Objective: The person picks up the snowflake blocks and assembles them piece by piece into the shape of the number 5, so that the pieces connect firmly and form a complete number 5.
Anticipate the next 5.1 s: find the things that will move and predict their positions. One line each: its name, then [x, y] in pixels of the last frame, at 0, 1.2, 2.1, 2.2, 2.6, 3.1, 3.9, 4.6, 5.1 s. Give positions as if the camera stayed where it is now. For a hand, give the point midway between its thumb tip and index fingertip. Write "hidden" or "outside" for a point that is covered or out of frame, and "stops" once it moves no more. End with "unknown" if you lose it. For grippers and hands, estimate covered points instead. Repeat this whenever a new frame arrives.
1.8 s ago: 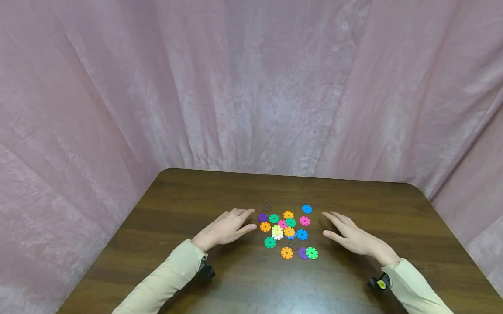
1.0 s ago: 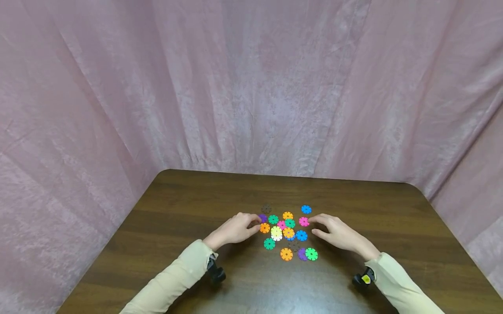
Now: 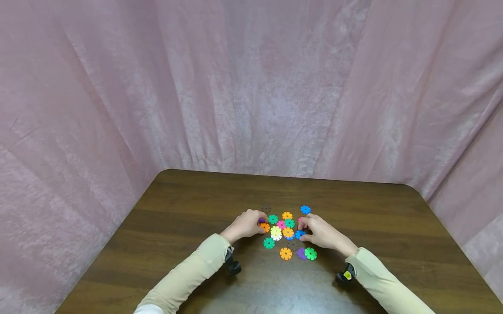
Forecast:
orange snowflake block: [266, 228] [268, 225] [275, 227] [277, 227] [278, 227] [280, 227] [282, 227] [278, 227] [271, 225]
blue snowflake block: [299, 235] [295, 227] [290, 226] [290, 226] [289, 226] [289, 225] [289, 225] [286, 226] [281, 224]
left hand: [266, 226] [266, 224] [273, 224] [274, 224] [275, 224] [277, 223] [280, 223] [276, 223] [270, 221]
right hand: [297, 234] [292, 224] [288, 225] [288, 225] [288, 225] [286, 224] [289, 225] [283, 226] [282, 229]

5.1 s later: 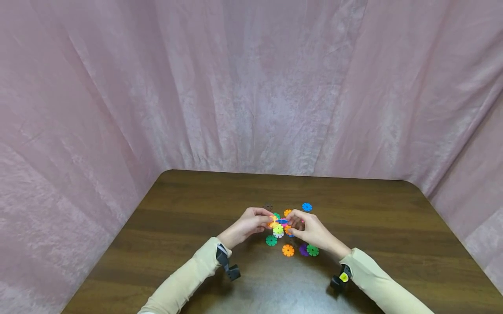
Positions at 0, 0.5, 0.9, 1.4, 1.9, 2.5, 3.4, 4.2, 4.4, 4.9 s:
orange snowflake block: [288, 230] [289, 230] [290, 230] [291, 229] [289, 229] [291, 224] stops
right hand: [284, 226] [286, 226] [287, 230] [288, 230] [287, 229] [290, 222] stops

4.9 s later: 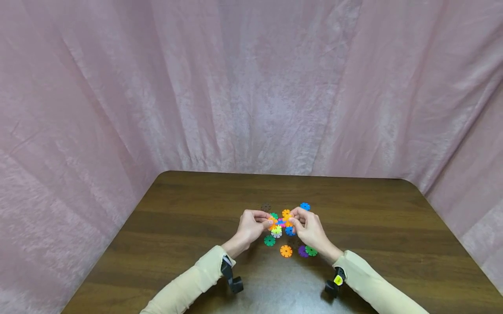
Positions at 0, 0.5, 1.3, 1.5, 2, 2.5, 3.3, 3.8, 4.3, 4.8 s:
orange snowflake block: [272, 223] [269, 225] [266, 222] [267, 218] [266, 214] [264, 214] [259, 213] stops
blue snowflake block: [280, 222] [277, 224] [275, 220] [275, 219] [273, 216] [271, 215] [267, 214] stops
orange snowflake block: [288, 222] [285, 224] [282, 227] [282, 224] [281, 220] [279, 221] [275, 217] stops
orange snowflake block: [286, 251] [286, 251] [286, 251] [286, 251] [286, 251] [286, 251] [286, 251] [285, 249] [284, 239] [285, 228]
right hand: [286, 218] [283, 222] [281, 226] [283, 224] [281, 219] [280, 220] [281, 244] [283, 249] [281, 237] [281, 226]

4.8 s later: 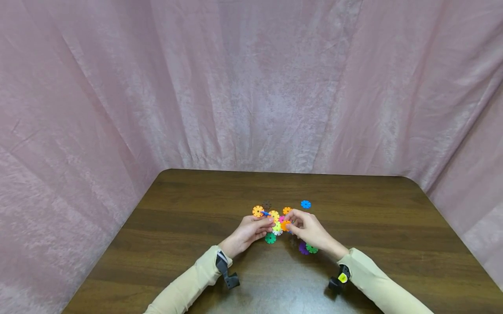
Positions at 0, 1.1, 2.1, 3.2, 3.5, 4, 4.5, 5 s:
orange snowflake block: [258, 211] [260, 209] [263, 207] [264, 203] [261, 204] [258, 203] stops
orange snowflake block: [285, 226] [285, 220] [284, 219] [281, 222] [277, 223] [276, 218] stops
brown snowflake block: [294, 239] [294, 239] [294, 239] [294, 239] [294, 239] [294, 239] [293, 237] [290, 226]
right hand: [282, 224] [282, 220] [284, 221] [279, 227] [284, 230] [291, 239] [291, 235] [287, 223]

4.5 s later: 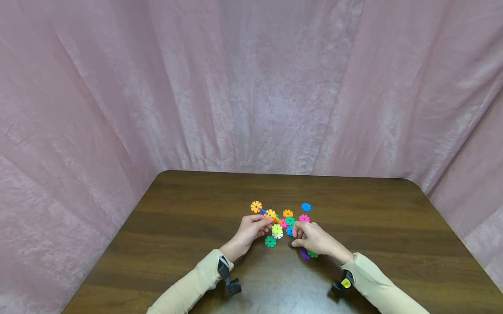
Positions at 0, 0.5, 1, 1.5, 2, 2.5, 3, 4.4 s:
orange snowflake block: [256, 207] [256, 208] [256, 208] [256, 208] [260, 207] [260, 206] [265, 206] [276, 200]
blue snowflake block: [263, 211] [263, 211] [263, 213] [263, 213] [267, 212] [266, 212] [269, 213] [277, 207]
brown snowflake block: [293, 241] [290, 229] [288, 225] [287, 225] [287, 229] [285, 232] [283, 238] [280, 235]
left hand: [271, 220] [271, 220] [272, 220] [272, 220] [274, 221] [271, 225] [271, 227] [276, 235]
right hand: [291, 239] [287, 226] [286, 220] [285, 220] [287, 224] [285, 227] [281, 236] [286, 238]

